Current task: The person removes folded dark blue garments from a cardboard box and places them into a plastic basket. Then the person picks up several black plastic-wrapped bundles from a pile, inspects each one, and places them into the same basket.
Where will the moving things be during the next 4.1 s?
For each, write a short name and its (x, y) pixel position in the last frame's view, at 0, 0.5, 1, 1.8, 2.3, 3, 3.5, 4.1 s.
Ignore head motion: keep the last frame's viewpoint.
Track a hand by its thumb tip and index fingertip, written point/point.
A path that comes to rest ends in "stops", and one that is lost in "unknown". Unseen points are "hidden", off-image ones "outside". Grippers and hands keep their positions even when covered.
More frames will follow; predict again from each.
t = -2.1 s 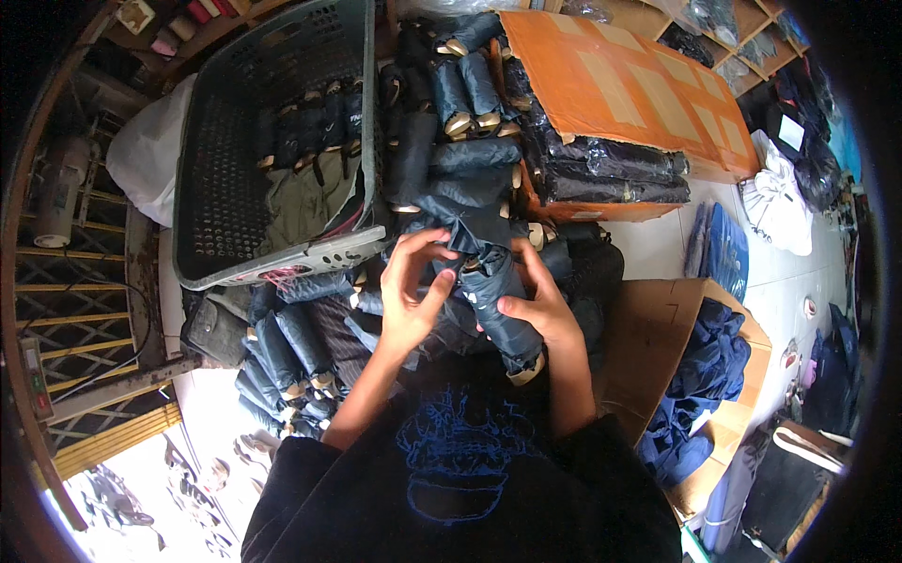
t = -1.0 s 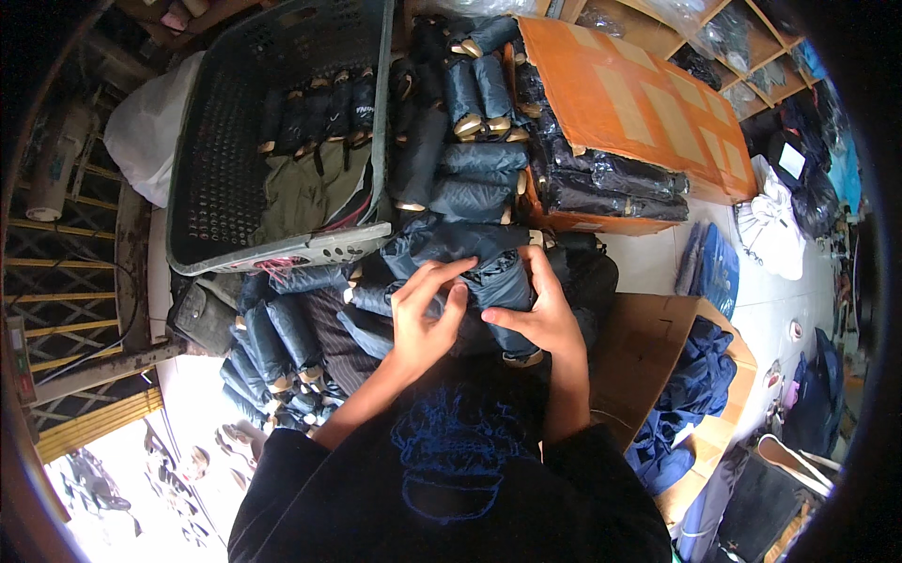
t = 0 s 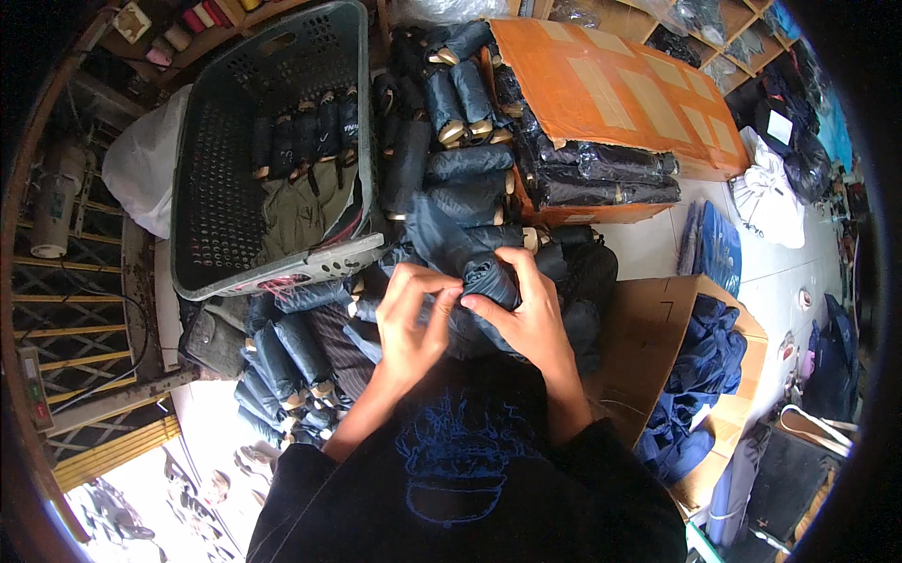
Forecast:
folded dark blue umbrella with wooden handle: (493, 300) (488, 288) (498, 307) (486, 282) (497, 290) (497, 272) (495, 261) (504, 260)
dark blue fabric umbrella sleeve: (443, 239) (484, 236) (440, 224) (445, 220) (445, 221) (461, 215) (473, 217) (491, 210)
left hand: (456, 289)/(453, 285) (442, 271)/(449, 252) (439, 290)/(449, 285) (437, 259)/(440, 250) (452, 287)/(437, 270) (451, 267)/(443, 265) (459, 261)/(454, 249) (470, 265)/(464, 249)
right hand: (468, 298)/(498, 257) (467, 303)/(496, 261) (473, 286)/(504, 258) (461, 290)/(500, 248) (475, 287)/(505, 231) (475, 285)/(505, 244) (480, 282)/(497, 250) (488, 279)/(504, 249)

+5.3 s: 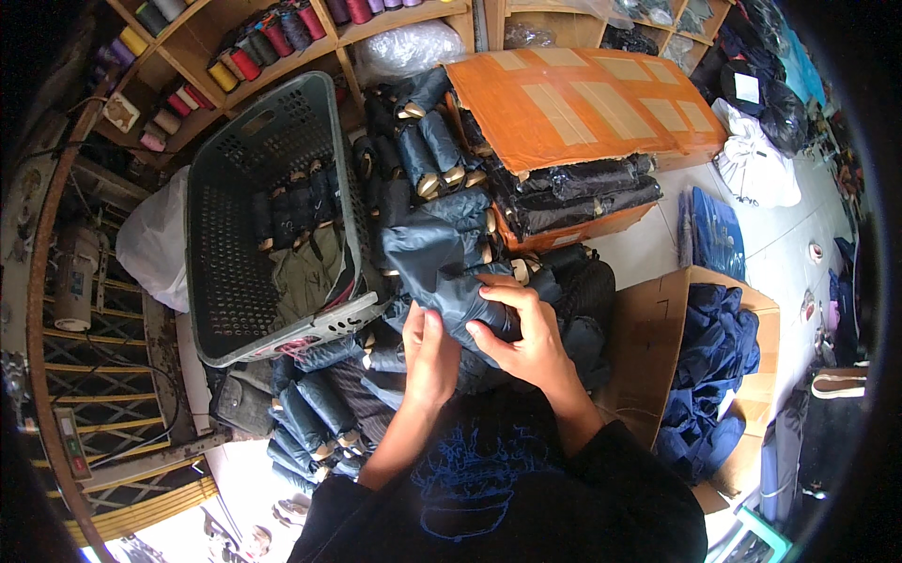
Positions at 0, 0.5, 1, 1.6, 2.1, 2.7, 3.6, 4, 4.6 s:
folded dark blue umbrella with wooden handle: (476, 312) (470, 336) (459, 334) (453, 310) (456, 309) (455, 308) (452, 346) (443, 321) (448, 320)
dark blue fabric umbrella sleeve: (428, 263) (393, 261) (388, 264) (395, 258) (380, 254) (379, 247) (399, 239) (385, 253) (401, 262)
left hand: (431, 314)/(444, 282) (442, 335)/(458, 280) (426, 305)/(436, 278) (464, 321)/(467, 278) (439, 310)/(445, 275) (436, 306)/(438, 257) (421, 313)/(425, 257) (409, 285)/(431, 261) (410, 297)/(455, 281)
right hand: (471, 326)/(484, 291) (466, 334)/(482, 304) (458, 321)/(465, 296) (462, 318)/(473, 314) (457, 325)/(474, 288) (459, 331)/(466, 282) (454, 312)/(445, 297) (444, 330)/(450, 280) (455, 339)/(457, 286)

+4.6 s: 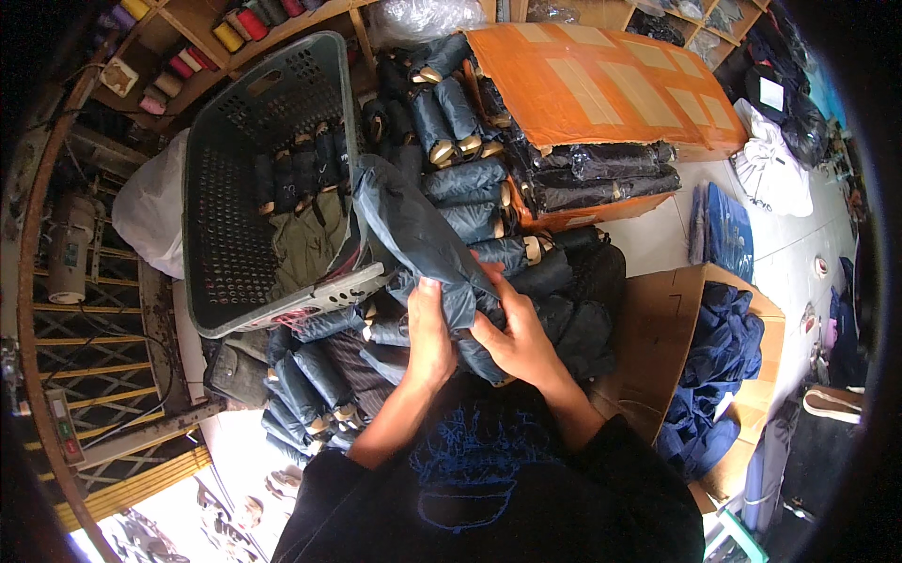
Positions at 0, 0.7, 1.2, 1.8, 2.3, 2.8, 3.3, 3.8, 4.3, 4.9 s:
folded dark blue umbrella with wooden handle: (462, 300) (450, 296) (432, 294) (411, 276) (428, 262) (319, 367) (288, 413) (297, 395) stops
dark blue fabric umbrella sleeve: (414, 234) (411, 246) (401, 244) (386, 235) (419, 244) (316, 359) (288, 410) (297, 393) stops
dark blue fabric umbrella sleeve: hidden hidden hidden hidden hidden hidden (400, 335) (376, 358) (364, 352) (436, 181)
left hand: (420, 271)/(468, 256) (476, 303)/(468, 266) (446, 297)/(458, 247) (407, 270)/(438, 232) (433, 302)/(448, 261) (341, 383)/(313, 371) (288, 419)/(275, 427) (346, 355)/(353, 352) (329, 337)/(317, 328) (370, 159)/(347, 150)
right hand: (465, 318)/(470, 262) (454, 320)/(465, 300) (447, 323)/(444, 316) (442, 320)/(438, 318) (449, 334)/(443, 290) (386, 381)/(369, 347) (407, 357)/(412, 347) (372, 358)/(368, 336) (358, 323)/(368, 306) (473, 152)/(478, 134)

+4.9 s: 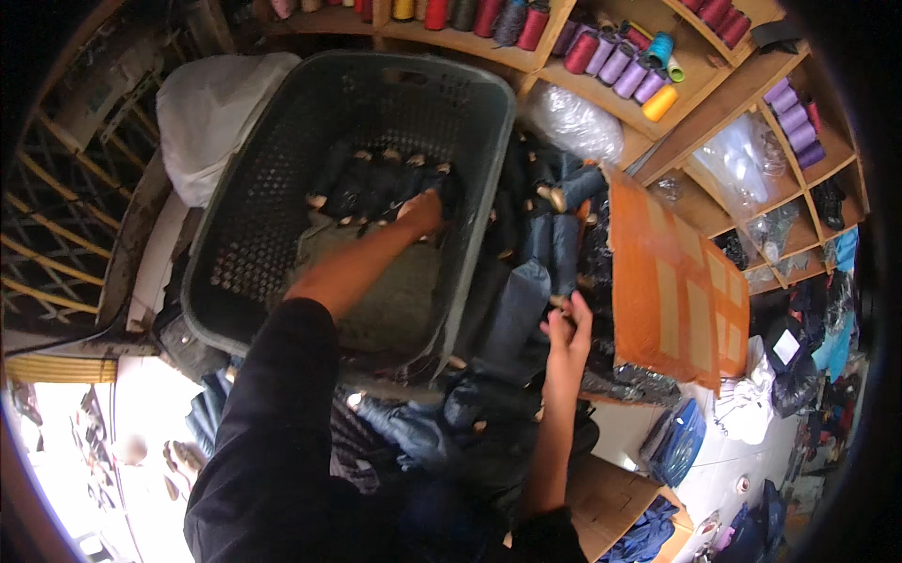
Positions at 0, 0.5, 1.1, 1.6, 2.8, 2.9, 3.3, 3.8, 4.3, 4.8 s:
folded dark blue umbrella with wooden handle: (437, 197) (468, 134) (548, 426) (508, 442) (521, 457) (524, 458) (534, 460) (519, 471) stops
dark blue fabric umbrella sleeve: (516, 317) (514, 328) (514, 328) (528, 338) (528, 386) (533, 388) (539, 407) (516, 419) stops
left hand: (450, 223)/(434, 197) (449, 160)/(445, 146) (487, 436)/(504, 416) (504, 378)/(513, 371) (506, 404)/(496, 405) (507, 413)/(501, 411) (495, 422)/(503, 416) (489, 431)/(496, 426) (484, 438)/(491, 430) (483, 445)/(495, 440)
right hand: (567, 319)/(578, 301) (556, 367)/(543, 351) (569, 430)/(534, 389) (502, 459)/(508, 401) (500, 486)/(540, 422) (503, 485)/(543, 422) (508, 488)/(545, 427) (505, 498)/(532, 437) (503, 492)/(520, 451) (508, 485)/(533, 454)

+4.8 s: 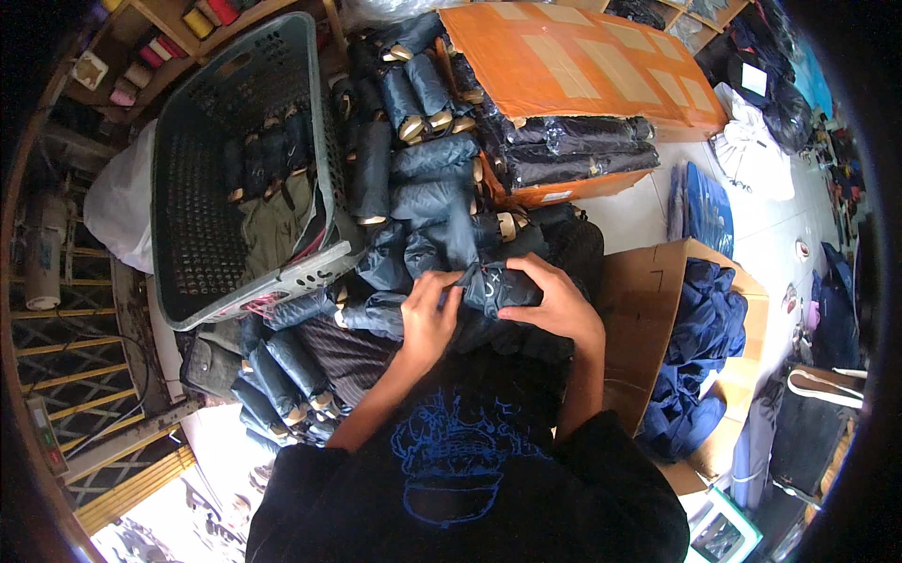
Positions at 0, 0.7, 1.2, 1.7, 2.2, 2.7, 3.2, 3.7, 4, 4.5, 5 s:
folded dark blue umbrella with wooden handle: (502, 289) (480, 281) (488, 280) (489, 290) (470, 288) (439, 291) (418, 274) (393, 276) (388, 277) (374, 242) (367, 269)
dark blue fabric umbrella sleeve: (462, 236) (418, 222) (404, 208) (459, 193) (406, 207) (367, 220) (375, 214) (359, 228) (362, 243) (357, 212) (354, 258)
left hand: (454, 287)/(457, 274) (424, 288)/(429, 269) (434, 292)/(432, 279) (432, 279)/(431, 271) (391, 268)/(393, 246) (410, 250)/(422, 237) (434, 297)/(442, 262) (408, 259)/(405, 228) (423, 284)/(417, 252) (413, 294)/(399, 229) (430, 290)/(408, 257)
right hand: (504, 315)/(508, 268) (473, 300)/(486, 255) (481, 303)/(490, 254) (468, 287)/(480, 244) (454, 290)/(471, 246) (432, 293)/(446, 249) (431, 286)/(442, 253) (422, 309)/(425, 289) (427, 305)/(435, 273) (436, 299)/(430, 278) (415, 298)/(432, 264)

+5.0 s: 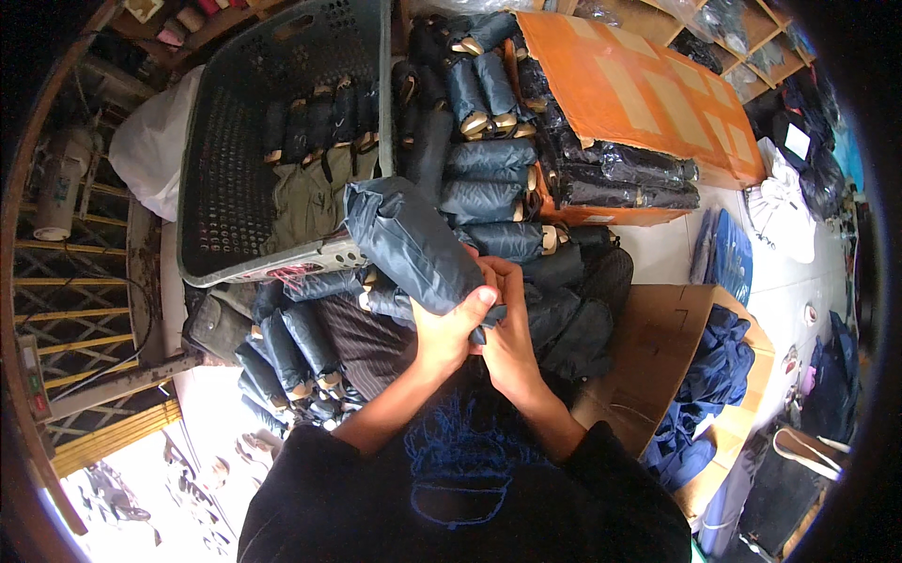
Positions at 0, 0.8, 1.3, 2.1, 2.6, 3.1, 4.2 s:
folded dark blue umbrella with wooden handle: (426, 260) (307, 312) (276, 345) (261, 322) (229, 312) hidden hidden
dark blue fabric umbrella sleeve: (411, 246) (297, 304) (268, 340) (260, 320) (230, 309) hidden hidden
folded dark blue umbrella with white logo: (366, 111) (366, 111) (366, 111) (366, 111) (366, 111) (366, 111) (562, 234)
dark blue fabric umbrella sleeve: hidden hidden hidden (395, 294) (363, 343) (379, 201) (472, 154)
left hand: (483, 292)/(459, 254) (338, 307)/(357, 279) (294, 329)/(312, 318) (267, 342)/(250, 347) (404, 323)/(397, 308) (330, 99)/(329, 95) (283, 161)/(307, 58)
right hand: (458, 296)/(478, 265) (389, 341)/(386, 274) (358, 367)/(349, 360) (454, 300)/(461, 284) (431, 316)/(454, 320) (504, 214)/(494, 196) (600, 176)/(513, 150)

